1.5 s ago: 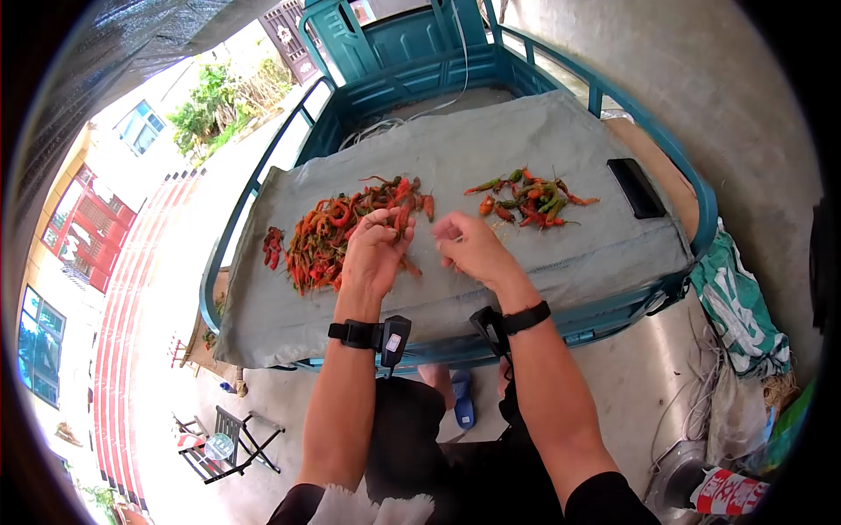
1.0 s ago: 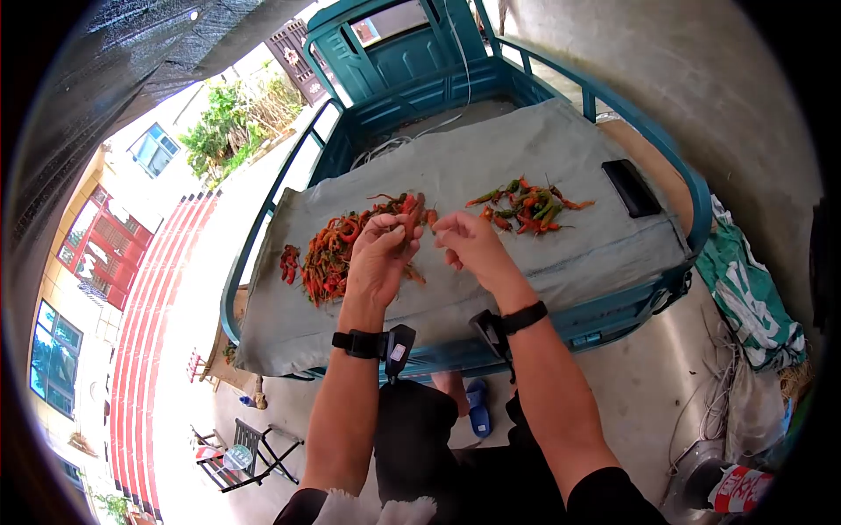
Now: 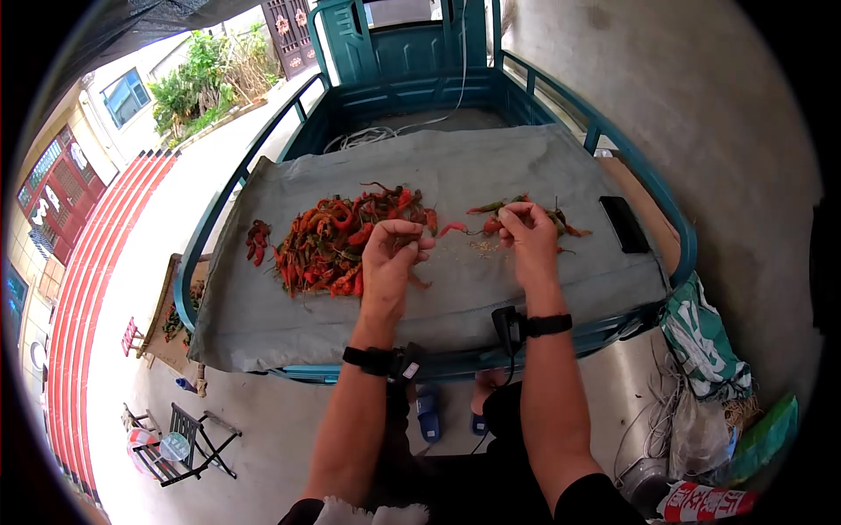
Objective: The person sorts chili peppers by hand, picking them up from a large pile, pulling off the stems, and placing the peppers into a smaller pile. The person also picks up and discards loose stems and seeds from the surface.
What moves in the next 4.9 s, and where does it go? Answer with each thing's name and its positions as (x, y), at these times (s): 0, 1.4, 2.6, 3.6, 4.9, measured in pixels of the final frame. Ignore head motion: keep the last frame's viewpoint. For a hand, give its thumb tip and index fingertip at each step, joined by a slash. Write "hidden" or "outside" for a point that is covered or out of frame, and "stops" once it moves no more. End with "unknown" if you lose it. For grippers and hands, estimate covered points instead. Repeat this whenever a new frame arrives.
curved red chili pepper: (453, 228) (454, 273) (504, 222) hidden (501, 224)
small bunch of red chili peppers: (405, 241) (404, 256) (413, 256) (419, 254) hidden
left hand: (412, 243)/(410, 228) (418, 245)/(420, 233) (403, 237)/(406, 238) (406, 249)/(410, 239) (382, 257)/(372, 244)
right hand: (504, 210)/(505, 210) (528, 211)/(531, 202) (516, 218)/(527, 212) (498, 219)/(503, 213) (514, 213)/(521, 211)

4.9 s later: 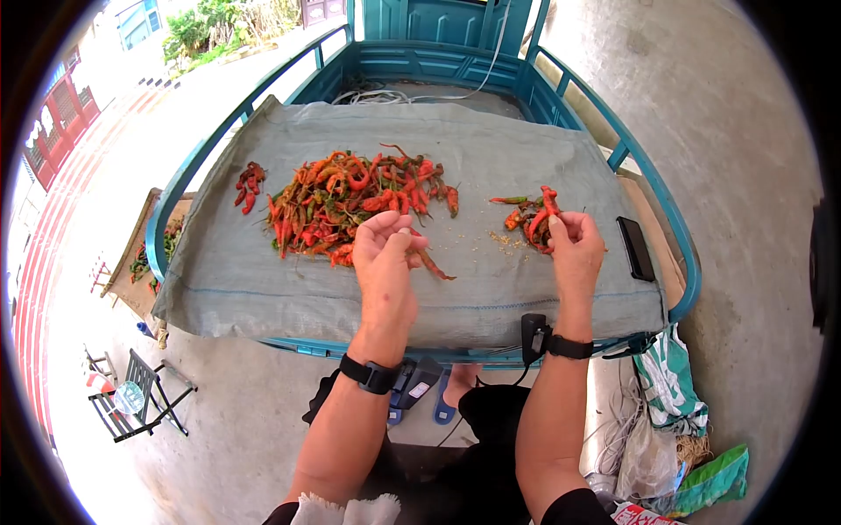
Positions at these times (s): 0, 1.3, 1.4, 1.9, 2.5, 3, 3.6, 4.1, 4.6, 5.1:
bunch of red and green chili peppers: (434, 188) (453, 187) (454, 189) (454, 204) (444, 215) (433, 224) (424, 227) (443, 225) (447, 233) (446, 239)
thin green-orange chili pepper: hidden hidden hidden hidden (467, 225) (454, 229) (447, 229) (539, 202) hidden hidden
slender red chili pepper: hidden hidden hidden hidden (469, 205) (460, 207) (450, 210) (462, 215) (470, 218) (464, 227)
left hand: (407, 232)/(396, 215) (463, 203)/(443, 190) (457, 202)/(447, 188) (451, 206)/(452, 196) (429, 198)/(451, 198) (419, 208)/(442, 204) (412, 212)/(431, 207) (433, 211)/(441, 207) (432, 219)/(450, 213) (441, 229)/(451, 224)
right hand: (554, 216)/(559, 215) (530, 237)/(539, 229) (528, 239)/(539, 230) (520, 242)/(531, 236) (496, 235)/(497, 224) (472, 235)/(472, 235) (472, 223)/(472, 227) (556, 211)/(555, 207) (493, 216)/(493, 207) (484, 218)/(484, 222)

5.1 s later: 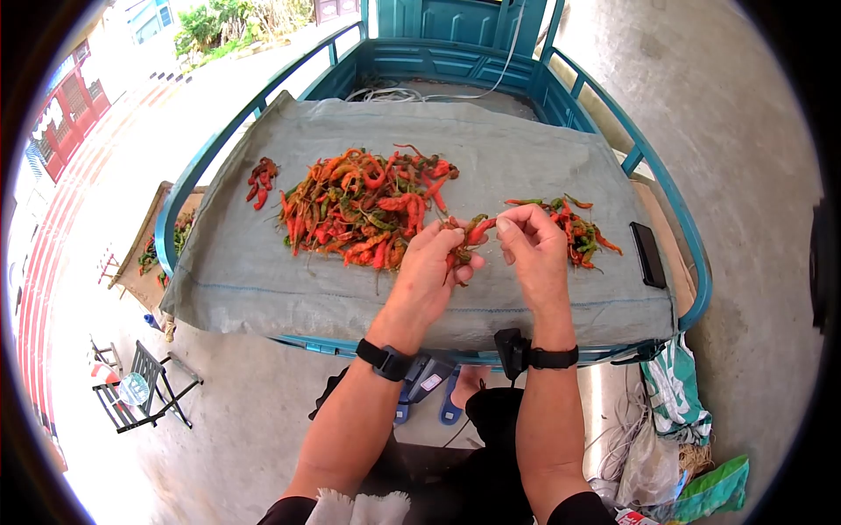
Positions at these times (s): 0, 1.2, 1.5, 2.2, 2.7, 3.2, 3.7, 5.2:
bunch of red and green chili peppers: (463, 241) (460, 247) (458, 245) (465, 247) (469, 239) (487, 242) (490, 247) (461, 262)
plump orange chili pepper: hidden hidden hidden (475, 219) (573, 211) hidden hidden hidden
left hand: (458, 231)/(468, 226) (449, 224)/(470, 225) (447, 221)/(469, 226) (455, 229)/(475, 217) (464, 232)/(472, 223) (488, 244)/(482, 236) (486, 248)/(482, 236) (457, 245)/(467, 227)
right hand: (502, 221)/(501, 225) (480, 246)/(489, 242) (464, 248)/(477, 245) (503, 219)/(499, 230) (587, 218)/(585, 223) (498, 238)/(506, 223) (535, 218)/(535, 221) (551, 207)/(553, 216)

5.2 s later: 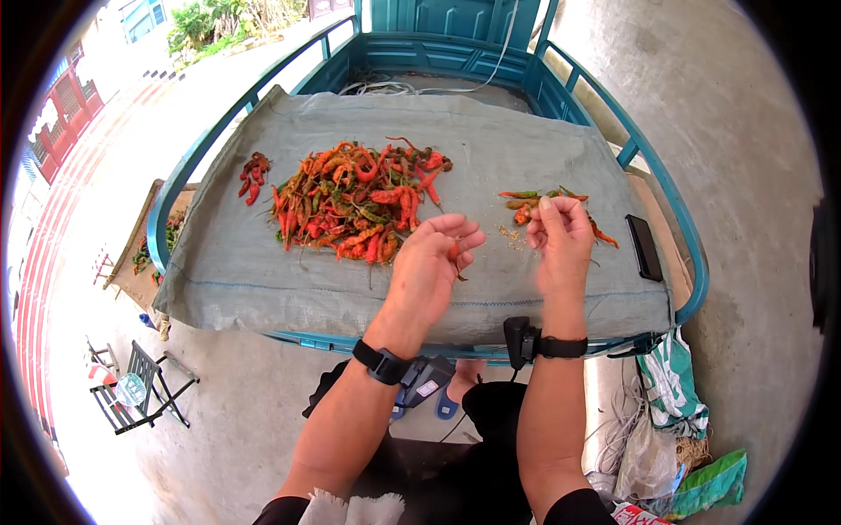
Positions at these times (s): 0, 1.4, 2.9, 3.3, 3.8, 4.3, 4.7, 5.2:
arched orange chili pepper: hidden hidden hidden hidden (417, 177) (453, 197) (463, 191) (516, 176)
long hooked red chili pepper: hidden hidden (415, 187) (410, 171) (469, 208) (463, 262) (468, 262) (469, 240)
orange and olive chili pepper: hidden hidden hidden hidden (456, 214) (464, 245) (460, 234) (451, 229)
left hand: (451, 237)/(460, 219) (406, 220)/(426, 204) (383, 177)/(377, 173) (365, 169)/(357, 164) (422, 187)/(417, 183) (456, 208)/(451, 209) (445, 206)/(440, 208) (425, 197)/(425, 200)
right hand: (547, 199)/(548, 207) (557, 209)/(557, 208) (513, 228)/(517, 217) (471, 239)/(478, 217) (484, 215)/(490, 194) (469, 226)/(472, 216) (484, 216)/(481, 212) (537, 206)/(535, 205)

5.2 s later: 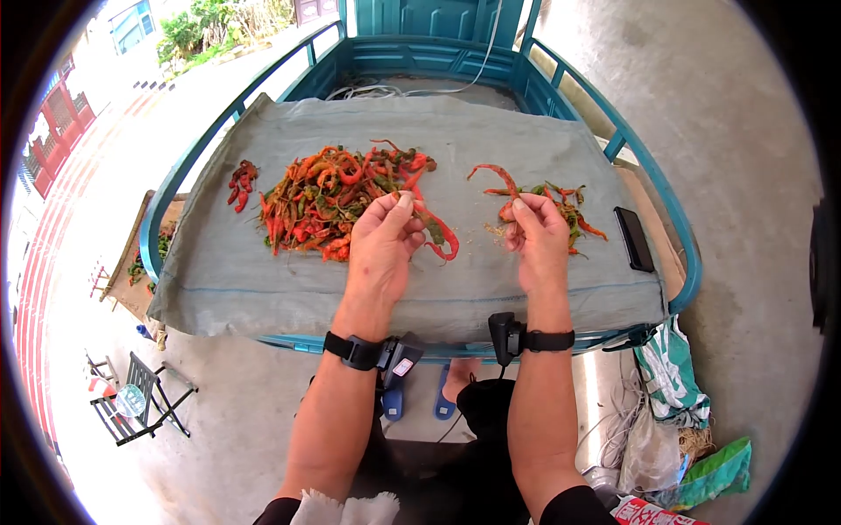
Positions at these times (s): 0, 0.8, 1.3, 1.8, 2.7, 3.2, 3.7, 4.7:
long hooked red chili pepper: (448, 236) (450, 229) (451, 216) (478, 216) (552, 199) (552, 199) hidden hidden
orange and olive chili pepper: (432, 227) (436, 228) (419, 226) (419, 230) (439, 232) (436, 225) (505, 188) hidden
stubby orange-red chili pepper: hidden hidden hidden hidden hidden hidden (395, 219) (422, 229)
left hand: (405, 197)/(405, 199) (409, 200)/(417, 193) (395, 196)/(403, 188) (398, 195)/(403, 189) (421, 202)/(417, 199) (411, 198)/(410, 200) (375, 193)/(376, 186) (408, 231)/(420, 220)
right hand: (519, 201)/(517, 200) (483, 212)/(481, 207) (458, 225)/(453, 227) (483, 214)/(475, 215) (497, 210)/(492, 205) (441, 242)/(444, 231) (515, 211)/(516, 208) (531, 210)/(532, 205)

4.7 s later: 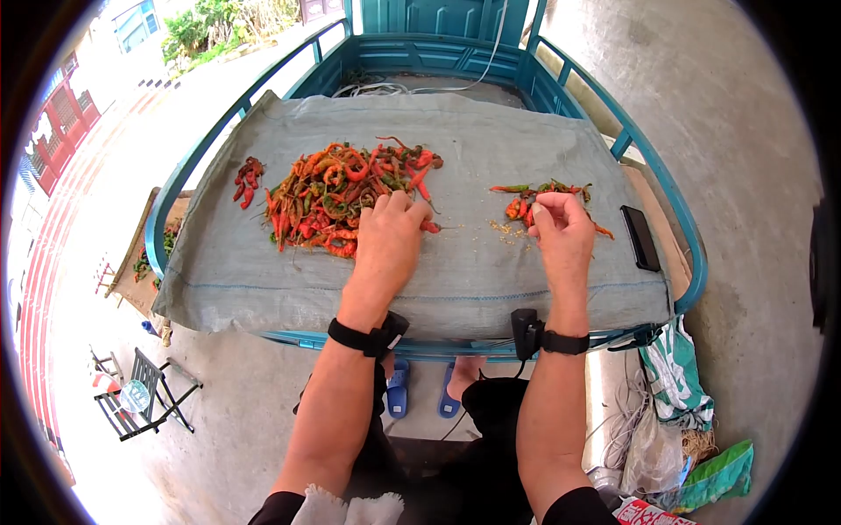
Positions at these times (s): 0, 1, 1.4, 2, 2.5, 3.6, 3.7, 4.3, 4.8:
thin orange-red chili pepper: hidden (435, 212) (460, 203) (472, 212) (541, 215) hidden hidden hidden hidden
stubby orange-red chili pepper: (428, 226) (425, 189) (434, 199) (437, 206) (441, 205) (451, 230) (452, 231) (462, 234) (461, 224)
small brownish chili pepper: hidden (402, 185) (412, 190) (414, 194) (415, 199) (477, 210) (480, 211) (492, 233) (566, 206)
left hand: (414, 228)/(426, 217) (414, 193)/(415, 182) (425, 202)/(425, 188) (424, 202)/(426, 189) (427, 199)/(430, 197) (475, 233)/(468, 236) (475, 233)/(472, 237) (452, 214)/(462, 228) (452, 216)/(449, 222)
right hand: (537, 208)/(538, 203) (445, 226)/(457, 211) (467, 215)/(474, 213) (494, 217)/(495, 211) (554, 200)/(555, 201) (470, 213)/(472, 217) (469, 215)/(473, 219) (495, 213)/(494, 218) (561, 209)/(565, 193)

